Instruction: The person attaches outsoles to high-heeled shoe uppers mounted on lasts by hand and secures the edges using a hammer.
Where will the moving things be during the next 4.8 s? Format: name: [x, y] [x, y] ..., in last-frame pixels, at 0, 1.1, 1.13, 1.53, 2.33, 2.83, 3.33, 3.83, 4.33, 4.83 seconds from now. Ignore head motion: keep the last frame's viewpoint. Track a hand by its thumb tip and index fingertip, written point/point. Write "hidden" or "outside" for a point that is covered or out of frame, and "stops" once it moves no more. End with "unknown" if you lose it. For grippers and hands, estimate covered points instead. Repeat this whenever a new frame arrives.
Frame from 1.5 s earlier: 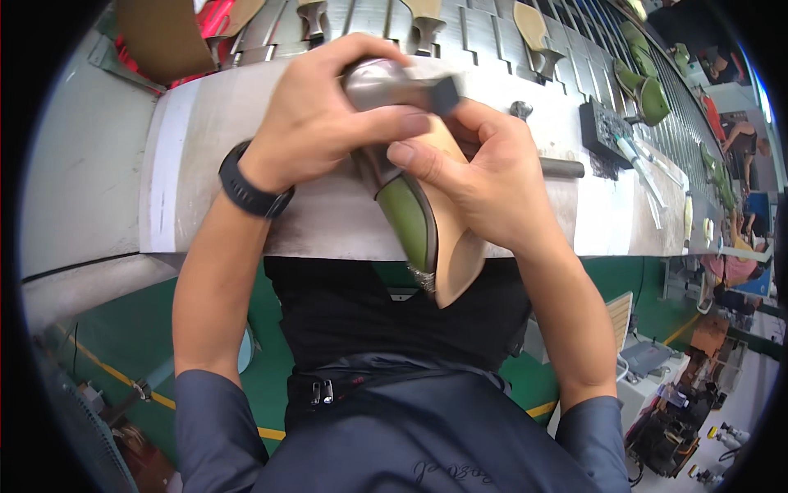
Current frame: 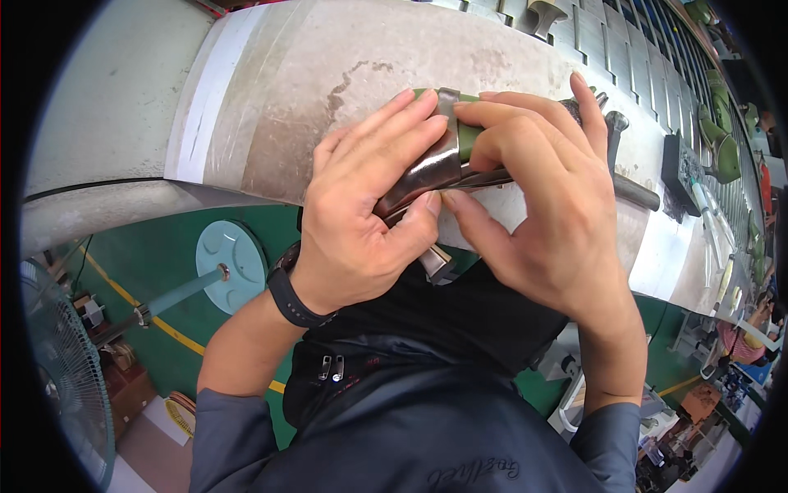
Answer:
green high-heeled shoe on last with tan sole: [446, 160] [480, 156] [478, 155] [496, 139] [520, 124] [517, 122] [507, 121] [492, 120] [466, 122] [459, 109]
black cobbler's hammer: [618, 173] [618, 173] [618, 173] [618, 173] [634, 199] [668, 150] [660, 80] [627, 191] [587, 232] [500, 262]
left hand: [425, 194]/[442, 118] [453, 188]/[474, 122] [457, 187]/[479, 121] [478, 164]/[481, 99] [512, 169]/[562, 67] [496, 177]/[552, 68] [491, 181]/[544, 62] [495, 182]/[532, 50] [467, 158]/[477, 55] [466, 130]/[462, 78]
right hand: [474, 190]/[495, 174] [521, 189]/[532, 117] [519, 189]/[529, 117] [571, 140]/[597, 82] [604, 174]/[590, 145] [608, 138]/[611, 105] [606, 60]/[597, 45] [553, 197]/[578, 137] [507, 219]/[545, 162] [453, 261]/[466, 204]

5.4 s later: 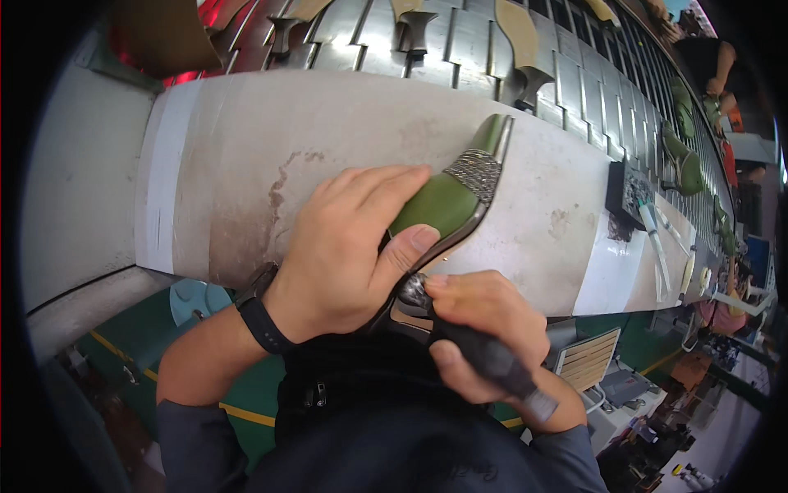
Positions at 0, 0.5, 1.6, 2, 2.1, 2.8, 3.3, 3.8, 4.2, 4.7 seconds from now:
green high-heeled shoe on last with tan sole: [428, 222] [437, 215] [458, 205] [440, 245] [434, 260] [346, 231] [340, 241] [341, 237] [338, 232] [344, 234]
black cobbler's hammer: [483, 351] [573, 239] [579, 237] [665, 435] [700, 403] [476, 344] [480, 353] [429, 442] [457, 386] [492, 244]
left hand: [424, 228]/[418, 168] [456, 231]/[456, 135] [516, 268]/[587, 50] [528, 285]/[621, 182] [507, 294]/[611, 216] [397, 317]/[367, 300] [391, 315]/[366, 299] [390, 309]/[356, 294] [366, 308]/[359, 297] [373, 320]/[366, 311]
right hand: [430, 332]/[441, 295] [525, 219]/[524, 193] [563, 209]/[555, 177] [609, 452]/[675, 412] [665, 457]/[690, 356] [450, 333]/[440, 310] [427, 355]/[428, 323] [380, 419]/[377, 404] [407, 387]/[415, 351] [417, 258]/[415, 245]

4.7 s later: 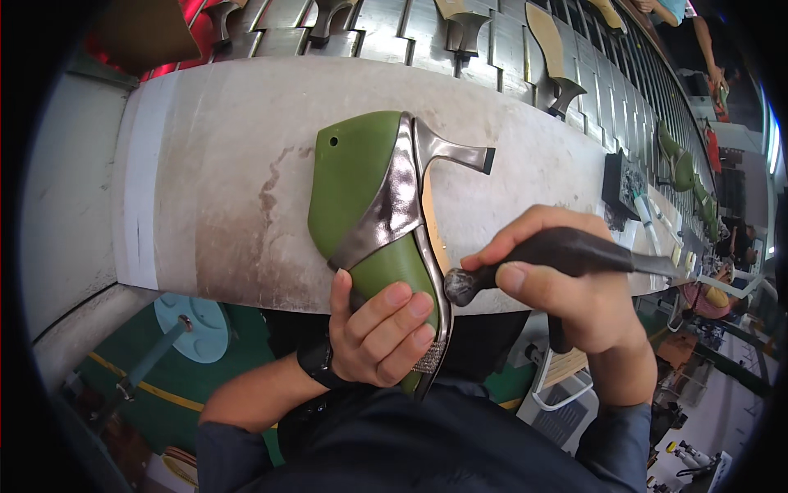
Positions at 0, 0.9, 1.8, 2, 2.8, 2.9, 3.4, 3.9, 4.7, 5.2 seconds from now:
green high-heeled shoe on last with tan sole: [385, 240] [370, 238] [587, 202] [678, 92] [632, 88] stops
black cobbler's hammer: [560, 253] [531, 182] [507, 199] stops
green shoe upper on last: outside outside outside outside outside outside outside [206, 174] [175, 187] [278, 256]
tan outsole with heel: [550, 53] [550, 53] [550, 53] [550, 53] [534, 50] [541, 43] [585, 21] [405, 128] [379, 135] [421, 166]
left hand: [422, 330]/[424, 324] [413, 325]/[416, 324] [323, 216]/[349, 152] [407, 188]/[408, 152] outside outside [265, 46]/outside [200, 248]/[150, 215] [155, 271]/[134, 255] [333, 327]/[325, 337]
right hand: [500, 272]/[489, 256] [456, 191]/[451, 185] [672, 251]/[632, 199] [703, 113]/[682, 106] [548, 111]/[545, 104] [551, 98]/[552, 94] [614, 66]/[618, 61] [384, 213]/[413, 203] [351, 202]/[378, 232] [426, 270]/[433, 252]

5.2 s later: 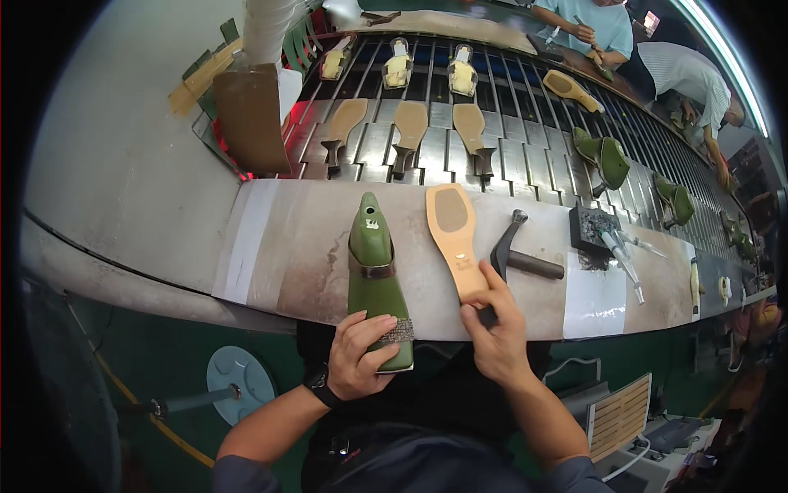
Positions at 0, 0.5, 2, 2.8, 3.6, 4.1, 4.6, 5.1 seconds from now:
green shoe upper on last: [376, 281] [385, 287] [320, 240] [215, 269] [206, 269] [226, 294] [286, 279] [303, 265]
tan outsole with heel: [459, 246] [446, 319] [473, 298] [302, 328] [285, 322] [281, 322] [305, 282] [309, 252]
left hand: [400, 353]/[396, 343] [379, 347]/[382, 337] [303, 157]/[347, 126] [266, 316]/[371, 219] [320, 355]/[357, 239] [339, 340]/[372, 236] [306, 162]/[402, 164] [345, 223]/[389, 147]
right hand: [465, 307]/[469, 295] [494, 340]/[450, 342] [484, 289]/[469, 293] [372, 355]/[354, 345] [363, 359]/[343, 355] [377, 355]/[356, 343] [406, 283]/[376, 296] [416, 251]/[385, 264]

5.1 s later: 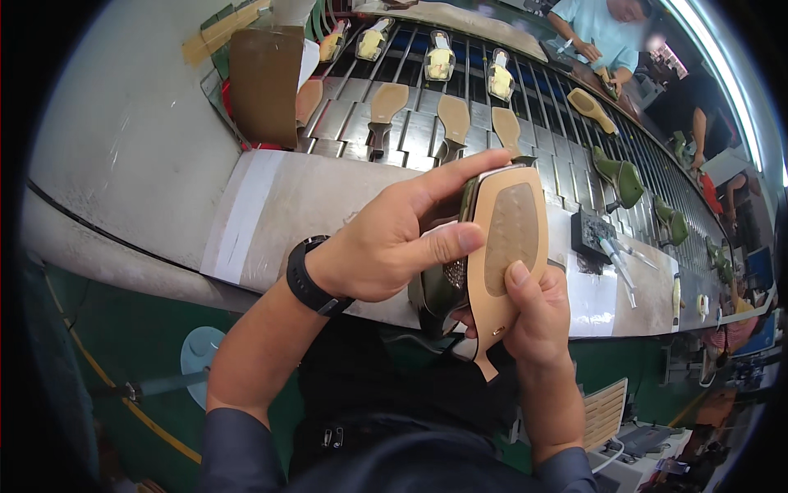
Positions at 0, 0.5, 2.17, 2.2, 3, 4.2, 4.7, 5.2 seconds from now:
green shoe upper on last: [446, 271] [388, 316] [349, 251] [347, 251] [403, 306] [383, 278] [385, 264] [389, 272]
tan outsole with heel: [502, 265] [411, 367] [388, 252] [386, 253] [428, 290] [401, 298] [418, 267] [426, 273]
left hand: [488, 231]/[502, 156] [383, 330]/[390, 301] [414, 111]/[421, 116] [414, 111]/[421, 115] [318, 199]/[375, 209] [375, 205]/[417, 234] [428, 163]/[437, 184] [442, 169]/[444, 188]
right hand: [514, 257]/[474, 266] [415, 378]/[420, 392] [397, 256]/[382, 278] [394, 256]/[380, 278] [483, 363]/[481, 321] [416, 283]/[416, 256] [424, 209]/[432, 192] [412, 224]/[422, 211]

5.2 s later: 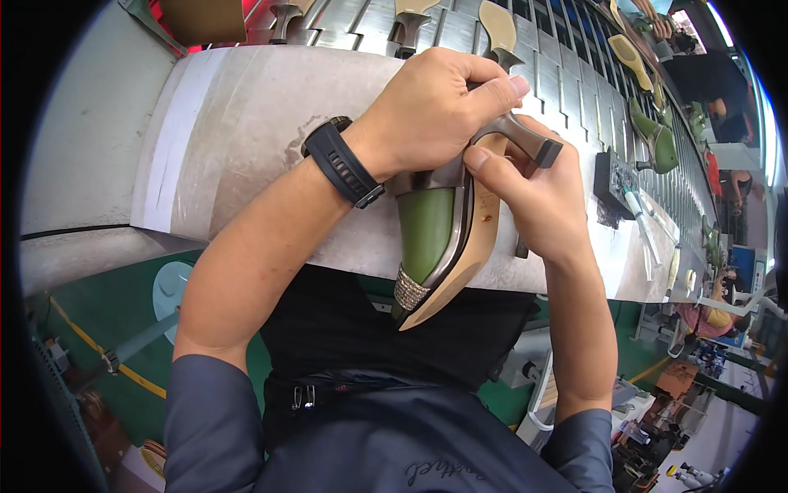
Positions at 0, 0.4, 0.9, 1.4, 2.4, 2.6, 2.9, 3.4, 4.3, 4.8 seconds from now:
green shoe upper on last: [426, 210] [424, 209] [426, 207] [416, 205] [356, 183] [354, 181] [351, 184] [351, 195] [391, 166] [391, 160]
tan outsole with heel: [477, 216] [475, 216] [476, 218] [465, 217] [364, 230] [361, 230] [357, 239] [362, 246] [401, 207] [398, 194]
left hand: [520, 84]/[506, 107] [519, 85]/[502, 105] [520, 82]/[500, 97] [493, 121]/[484, 91] [357, 261]/[333, 186] [365, 260]/[338, 191] [361, 262]/[342, 201] [361, 266]/[342, 214] [391, 214]/[368, 173] [385, 199]/[375, 171]
right hand: [471, 149]/[475, 131] [480, 155]/[494, 159] [467, 178]/[491, 171] [442, 158]/[454, 128] [389, 214]/[403, 157] [377, 239]/[380, 159] [377, 242]/[379, 162] [372, 243]/[385, 178] [423, 200]/[412, 118] [414, 190]/[414, 124]

